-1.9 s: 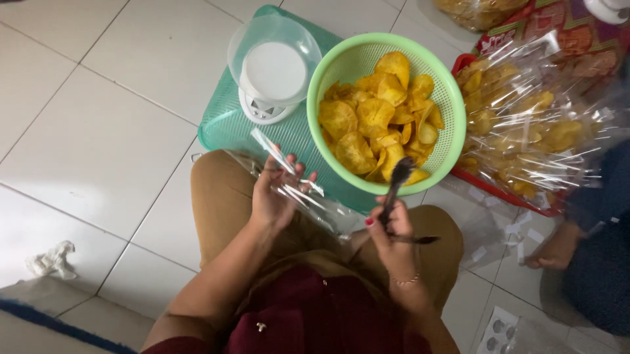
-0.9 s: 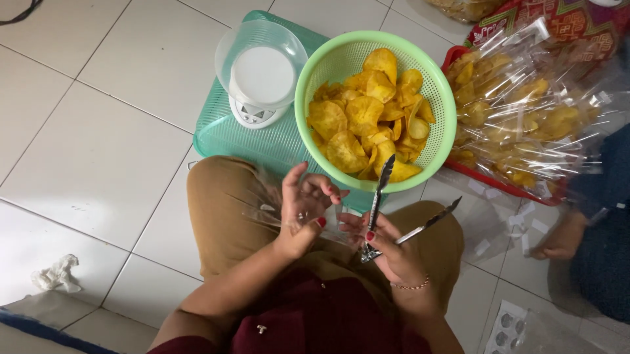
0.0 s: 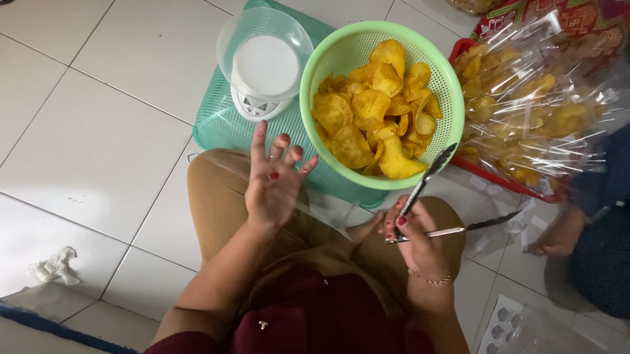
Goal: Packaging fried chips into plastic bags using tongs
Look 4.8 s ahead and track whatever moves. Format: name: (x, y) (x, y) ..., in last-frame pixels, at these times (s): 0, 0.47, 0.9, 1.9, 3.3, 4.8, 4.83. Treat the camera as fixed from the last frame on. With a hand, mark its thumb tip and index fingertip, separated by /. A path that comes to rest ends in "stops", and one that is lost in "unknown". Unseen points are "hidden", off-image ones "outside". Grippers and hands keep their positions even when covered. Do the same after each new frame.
metal tongs with black handles: (427, 206) (429, 191) (407, 217) (414, 202) (376, 192) (379, 182) (379, 182)
clear plastic bag: (285, 197) (289, 167) (283, 160) (287, 165) (303, 164) (301, 167) (301, 169)
left hand: (275, 175)/(267, 125) (260, 148)/(268, 124) (265, 147)/(265, 114) (268, 155)/(266, 106) (299, 170)/(284, 112) (298, 171)/(290, 127) (297, 171)/(289, 127)
right hand: (399, 221)/(396, 205) (449, 238)/(427, 182) (410, 232)/(423, 205) (420, 220)/(443, 196) (381, 208)/(399, 180) (387, 201)/(405, 177) (388, 202)/(406, 178)

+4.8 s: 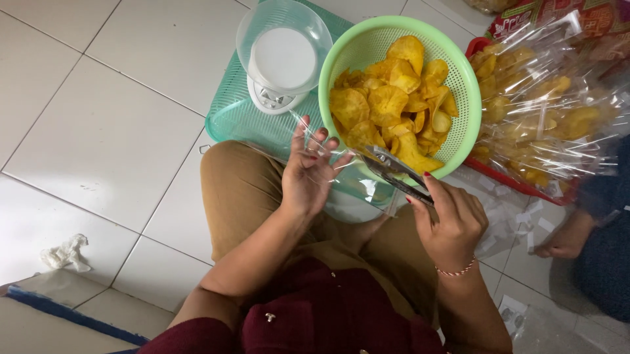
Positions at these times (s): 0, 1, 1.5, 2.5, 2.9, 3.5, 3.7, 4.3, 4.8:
metal tongs with black handles: (400, 176) (451, 156) (398, 111) (426, 112) (408, 119) (396, 122) (394, 120) (403, 123) (412, 114)
clear plastic bag: (320, 161) (261, 152) (235, 157) (253, 153) (257, 154) (254, 159) (253, 161) stops
left hand: (316, 163)/(309, 119) (252, 151)/(245, 116) (225, 159)/(218, 122) (242, 155)/(242, 114) (245, 156)/(245, 117) (243, 161)/(242, 123) (242, 163)/(241, 125) stops
right hand: (408, 196)/(427, 173) (454, 176)/(459, 151) (398, 119)/(411, 116) (432, 117)/(430, 115) (410, 125)/(414, 121) (397, 131)/(406, 124) (394, 131)/(406, 124) (404, 137)/(419, 128) (417, 132)/(423, 108)

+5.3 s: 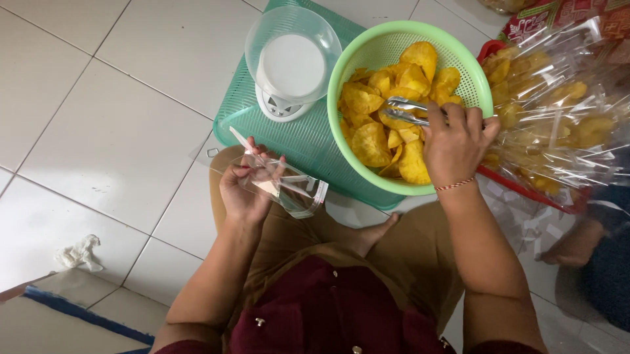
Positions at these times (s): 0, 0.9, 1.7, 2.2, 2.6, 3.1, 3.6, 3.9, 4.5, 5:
metal tongs with black handles: (419, 114) (394, 116) (415, 202) (403, 217) (413, 220) (400, 216) (387, 211) (382, 208) (363, 202) (398, 203)
clear plastic bag: (264, 177) (266, 181) (318, 172) (316, 162) (324, 176) (328, 184) (323, 176) (325, 178) (323, 182) (287, 171)
yellow fried chip: hidden hidden (364, 175) (338, 168) (333, 174) (333, 176) (321, 169) (323, 171) (311, 163) (270, 160)
left hand: (244, 173)/(252, 139) (243, 175)/(250, 141) (315, 163)/(293, 117) (303, 156)/(298, 126) (299, 155)/(311, 141) (302, 157)/(311, 131) (302, 162)/(309, 132) (302, 164)/(309, 133) (313, 171)/(318, 136) (263, 158)/(275, 136)
right hand: (425, 129)/(431, 106) (400, 127)/(405, 134) (421, 223)/(423, 210) (413, 240)/(413, 215) (421, 235)/(422, 217) (405, 224)/(409, 204) (391, 224)/(398, 205) (387, 222)/(396, 204) (364, 212)/(374, 194) (397, 224)/(407, 190)

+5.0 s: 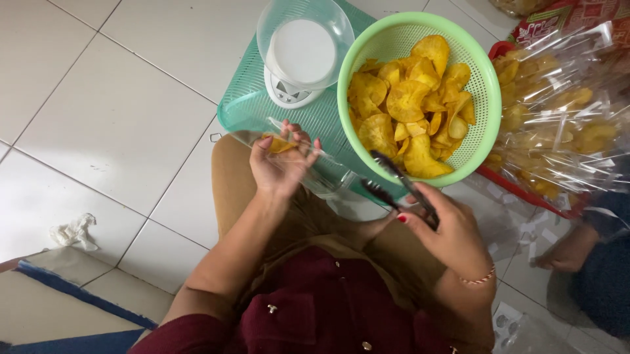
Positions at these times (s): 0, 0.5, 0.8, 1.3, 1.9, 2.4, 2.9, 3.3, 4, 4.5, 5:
metal tongs with black handles: (406, 194) (432, 78) (417, 70) (463, 75) (448, 131) (430, 125) (427, 127) (405, 203) (420, 210) (457, 151) (452, 121)
clear plastic bag: (293, 157) (286, 173) (277, 172) (281, 173) (281, 178) (281, 180) (281, 168) (314, 163) (303, 167) (297, 180) (290, 179)
yellow fried chip: (277, 145) (270, 158) (260, 157) (264, 157) (266, 161) (265, 162) (265, 153) (293, 149) (282, 151) (280, 161) (271, 160)
yellow fried chip: hidden hidden hidden hidden hidden hidden (387, 106) (346, 188) (295, 161) (292, 175) (283, 175)
left hand: (270, 142)/(284, 120) (261, 155)/(277, 137) (252, 156)/(268, 137) (259, 154)/(273, 137) (261, 159)/(274, 142) (260, 161)/(274, 144) (254, 152)/(269, 132) (286, 145)/(299, 127) (276, 146)/(291, 130) (271, 158)/(293, 142) (264, 159)/(284, 141)
right hand: (403, 215)/(415, 182) (433, 93)/(443, 74) (422, 78)/(434, 68) (469, 83)/(474, 77) (456, 143)/(461, 124) (435, 138)/(440, 127) (438, 143)/(433, 130) (422, 215)/(416, 190) (412, 225)/(425, 189) (456, 170)/(472, 148) (452, 139)/(463, 122)

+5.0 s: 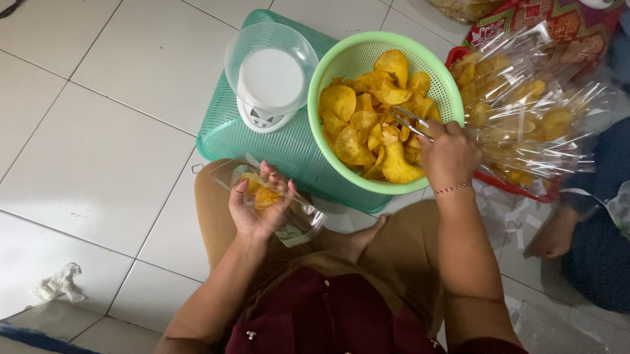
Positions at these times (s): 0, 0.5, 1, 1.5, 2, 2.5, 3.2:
metal tongs with black handles: (420, 126) (443, 148) (440, 148) (408, 74) (413, 70) (437, 157) (404, 228)
clear plastic bag: (274, 201) (280, 201) (280, 200) (269, 200) (263, 197) (273, 192) (317, 183)
yellow fried chip: (253, 184) (259, 182) (260, 182) (247, 181) (240, 177) (248, 175) (289, 160)
yellow fried chip: (267, 198) (273, 197) (274, 197) (261, 195) (256, 192) (265, 188) (316, 181)
yellow fried chip: hidden hidden hidden hidden hidden (398, 132) (353, 197)
left hand: (246, 184)/(264, 164) (251, 184)/(269, 163) (252, 182)/(271, 161) (242, 181)/(259, 162) (235, 178)/(251, 158) (245, 175)/(259, 156) (297, 164)/(301, 143)
right hand: (423, 143)/(431, 125) (444, 159)/(452, 146) (439, 162)/(452, 141) (409, 82)/(434, 79) (418, 76)/(434, 78) (440, 169)/(439, 153) (409, 237)/(411, 220)

